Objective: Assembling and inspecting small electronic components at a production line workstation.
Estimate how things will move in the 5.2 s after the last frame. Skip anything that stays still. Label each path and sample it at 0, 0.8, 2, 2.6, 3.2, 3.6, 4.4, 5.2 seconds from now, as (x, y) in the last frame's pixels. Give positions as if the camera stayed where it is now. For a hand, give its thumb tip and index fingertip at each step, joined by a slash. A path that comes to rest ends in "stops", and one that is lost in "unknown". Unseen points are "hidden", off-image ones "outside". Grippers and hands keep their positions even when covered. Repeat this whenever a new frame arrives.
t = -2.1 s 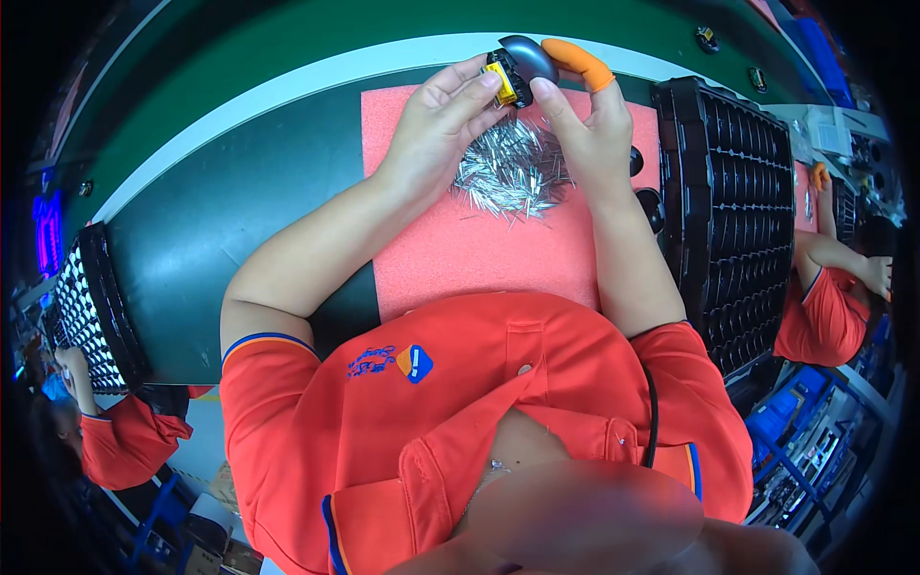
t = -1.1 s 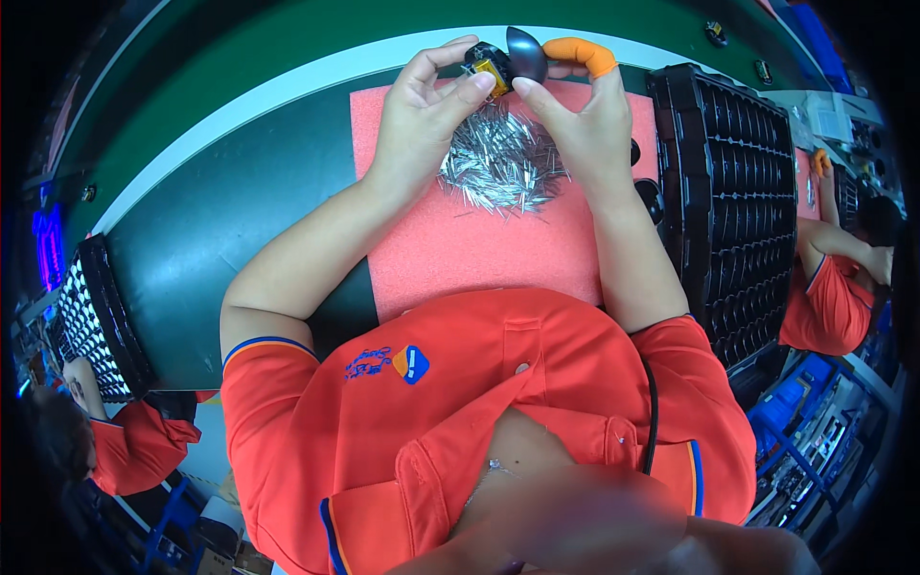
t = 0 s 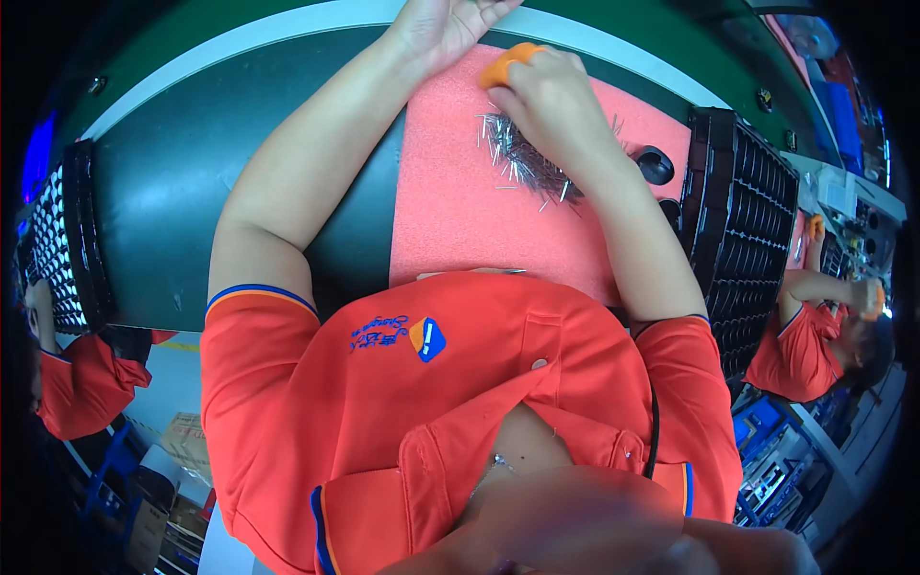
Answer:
black earbud case insert with yellow battery: hidden (517, 13) (534, 43) (532, 43) outside outside outside outside
black earbud case insert with yellow battery: (96, 85) (96, 85) (96, 85) (96, 85) (96, 85) (96, 85) (136, 29) (621, 34)
dark glossy oval case lid: hidden (539, 19) (541, 60) (540, 61) outside outside outside outside
dark glossy oval case lid: (653, 165) (653, 165) (653, 165) (653, 165) (647, 159) (643, 155) (659, 115) (617, 51)
left hand: outside (557, 33)/outside (577, 82)/(580, 31) (575, 79)/(582, 27) (542, 17)/outside outside (171, 12)/(151, 15) (553, 8)/outside
right hand: (502, 86)/(503, 70) (606, 53)/(601, 39) (592, 67)/(599, 44) (595, 71)/(597, 43) (666, 71)/(681, 45) (658, 145)/(664, 126) (690, 106)/(662, 87) (643, 64)/(636, 39)

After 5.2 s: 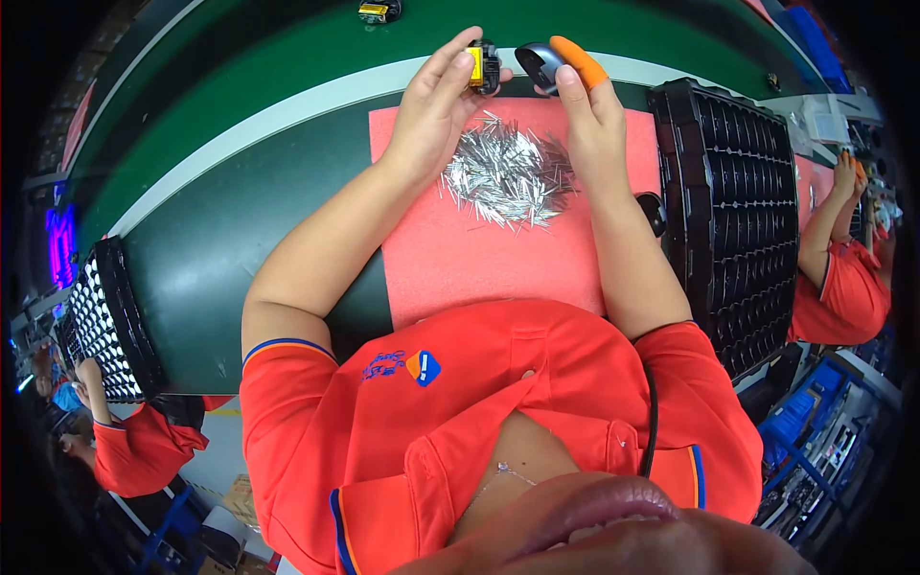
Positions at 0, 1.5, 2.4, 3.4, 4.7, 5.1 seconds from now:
black earbud case insert with yellow battery: (483, 68) (463, 61) (409, 81) (493, 91) (482, 88) (486, 82)
dark glossy oval case lid: (540, 66) (484, 58) (428, 72) (503, 108) (493, 102) (501, 94)
left hand: (463, 51)/(481, 34) (453, 47)/(453, 25) (404, 30)/(439, 30) (523, 126)/(514, 71) (516, 114)/(504, 69) (517, 109)/(490, 51)
right hand: (564, 70)/(555, 46) (537, 88)/(534, 70) (510, 123)/(519, 114) (526, 108)/(526, 93) (523, 111)/(517, 81) (521, 107)/(521, 69)

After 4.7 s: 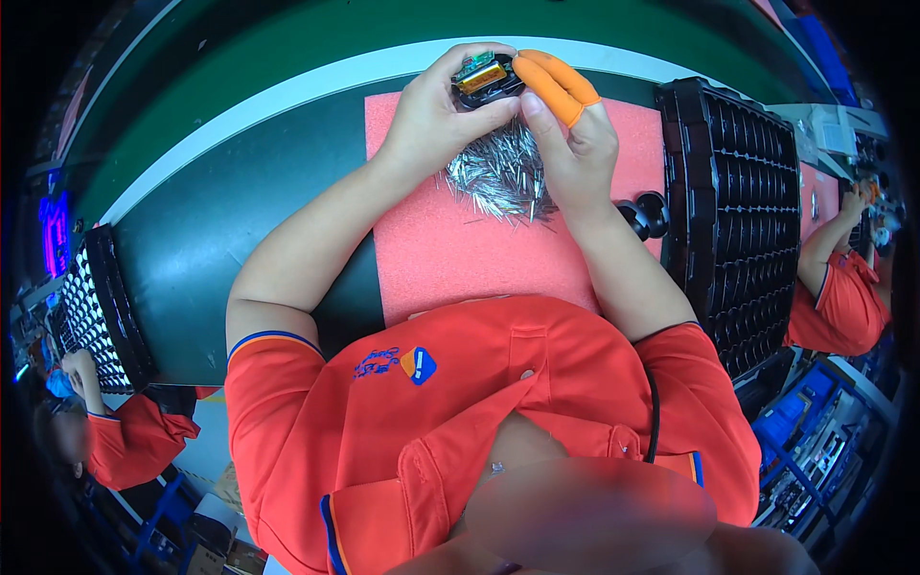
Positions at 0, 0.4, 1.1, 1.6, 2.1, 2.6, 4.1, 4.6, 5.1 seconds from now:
black earbud case insert with yellow battery: (484, 76) (488, 69) (416, 19) outside stops
dark glossy oval case lid: (496, 92) (506, 83) (437, 18) outside outside outside hidden hidden hidden
dark glossy oval case lid: (651, 213) (651, 213) (651, 213) (651, 213) (629, 186) (609, 155) (619, 122) (610, 137) (614, 158)
left hand: (519, 105)/(508, 57) (520, 99)/(494, 38) outside (485, 24)/outside (489, 46)/(497, 21) (459, 56)/(467, 35) (214, 365)/(243, 347) (325, 372)/(336, 376) (344, 336)/(350, 339)
right hand: (527, 101)/(522, 70) (525, 98)/(526, 57) (556, 88)/(551, 60) (617, 227)/(650, 177) (612, 183)/(638, 155) (591, 150)/(618, 123) (598, 122)/(616, 95) (592, 131)/(611, 107) (599, 153)/(620, 123)

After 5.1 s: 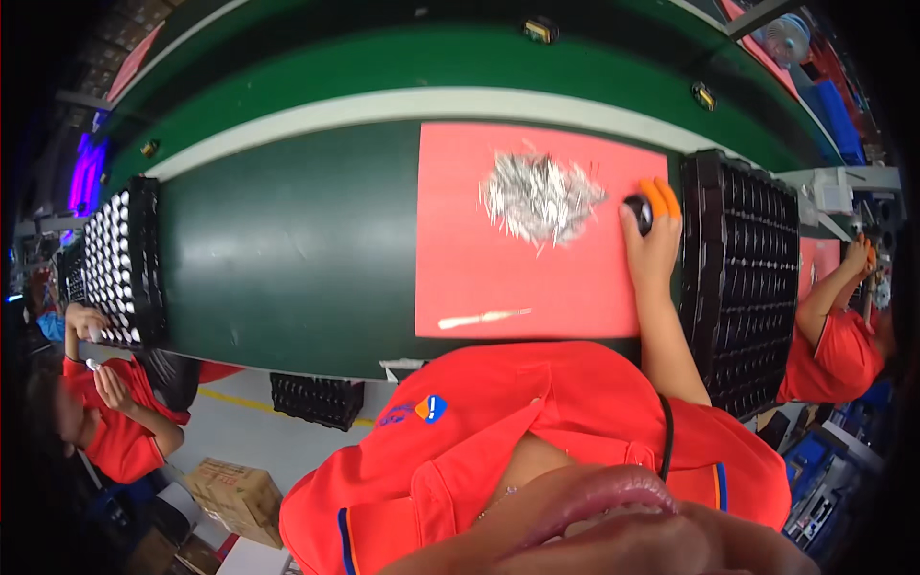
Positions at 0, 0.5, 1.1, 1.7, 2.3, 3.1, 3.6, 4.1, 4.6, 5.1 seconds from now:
black earbud case insert with yellow battery: (149, 148) (149, 148) (149, 148) (149, 148) (149, 148) (149, 148) (149, 148) (149, 148) (149, 148) (229, 107)
dark glossy oval case lid: (638, 214) (634, 208) (629, 209) (644, 215) (658, 208) (520, 114) (488, 122) (486, 120) (498, 120) (486, 121)
left hand: (361, 355)/(366, 358) (374, 388)/(376, 384) (297, 373)/(320, 344) (463, 57)/(473, 55) (477, 69)/(488, 67) (478, 68)/(491, 67) (458, 55)/(477, 55) (468, 62)/(488, 60) (435, 49)/(448, 39) (202, 127)/(199, 110)
right hand: (626, 209)/(646, 186) (619, 196)/(640, 174) (613, 194)/(635, 171) (660, 206)/(656, 198) (657, 207)/(667, 198) (536, 99)/(515, 92) (498, 128)/(502, 113) (509, 129)/(507, 107) (505, 126)/(504, 106) (499, 123)/(494, 98)

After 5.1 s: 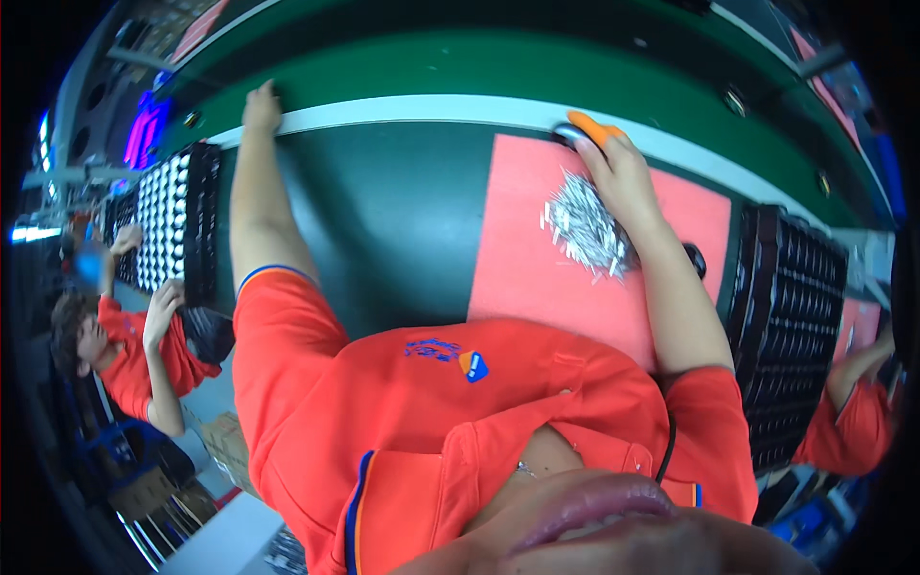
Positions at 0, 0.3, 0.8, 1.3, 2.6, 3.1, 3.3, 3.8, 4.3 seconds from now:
black earbud case insert with yellow battery: (342, 76) (400, 67) (578, 123) (581, 127) (552, 104) (567, 114) (572, 130) stops
dark glossy oval case lid: (572, 138) (600, 112) (614, 106) (601, 119) (564, 102) (576, 122) (589, 136) (579, 149) (579, 145)
left hand: (278, 93)/(276, 76) (384, 50)/(395, 45) (569, 115)/(573, 96) (577, 123)/(579, 104) (545, 90)/(562, 93) (562, 105)/(579, 97) (596, 151)/(594, 108) stops
right hand: (584, 141)/(581, 114) (617, 123)/(621, 100) (622, 122)/(631, 99) (605, 131)/(621, 103) (607, 169)/(620, 163) (618, 138)/(623, 130) (628, 130)/(628, 110) (603, 146)/(602, 131) (604, 142)/(600, 120)

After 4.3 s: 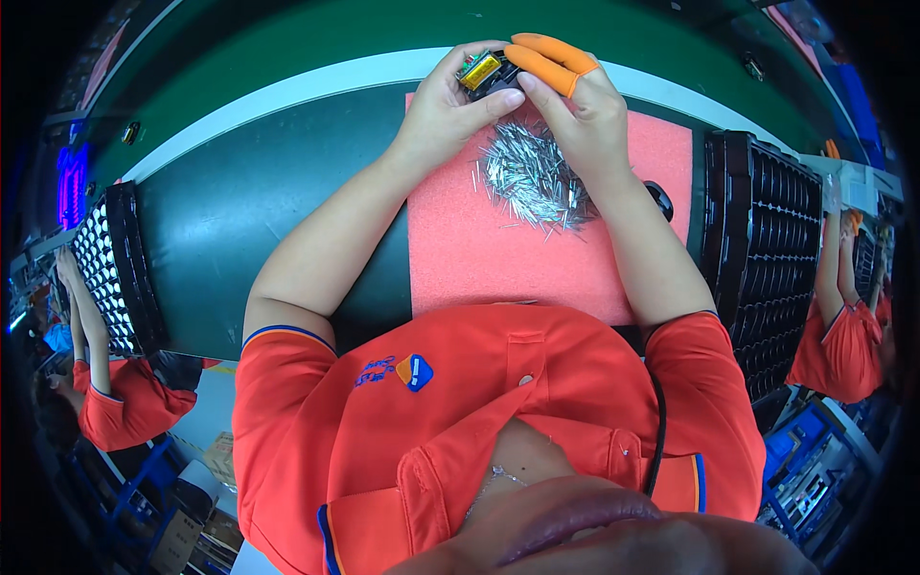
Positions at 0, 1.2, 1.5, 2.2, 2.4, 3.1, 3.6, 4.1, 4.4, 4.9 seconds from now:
black earbud case insert with yellow battery: (484, 72) outside outside outside outside outside outside hidden hidden hidden
black earbud case insert with yellow battery: (131, 132) (131, 132) (131, 132) hidden hidden (550, 44) (543, 57) (540, 63) (539, 66) (498, 31)
dark glossy oval case lid: (499, 86) (452, 2) outside outside outside outside outside outside outside hidden
dark glossy oval case lid: (658, 201) (652, 203) (657, 213) (643, 154) (651, 157) (601, 40) (563, 46) (557, 52) (548, 58) (506, 28)
left hand: (521, 96)/(507, 47) outside outside (160, 106)/(142, 101) (165, 96)/(151, 99) (490, 28)/(491, 9) (522, 59)/(522, 35) (520, 61)/(522, 39) (518, 61)/(522, 40) (474, 21)/(487, 20)
right hand: (527, 79)/(518, 54) (679, 189)/(675, 173) (671, 204)/(677, 189) (657, 149)/(653, 134) (653, 145)/(637, 135) (612, 34)/(595, 22) (565, 61)/(572, 35) (555, 66)/(575, 38) (554, 69)/(562, 49) (537, 105)/(549, 96)

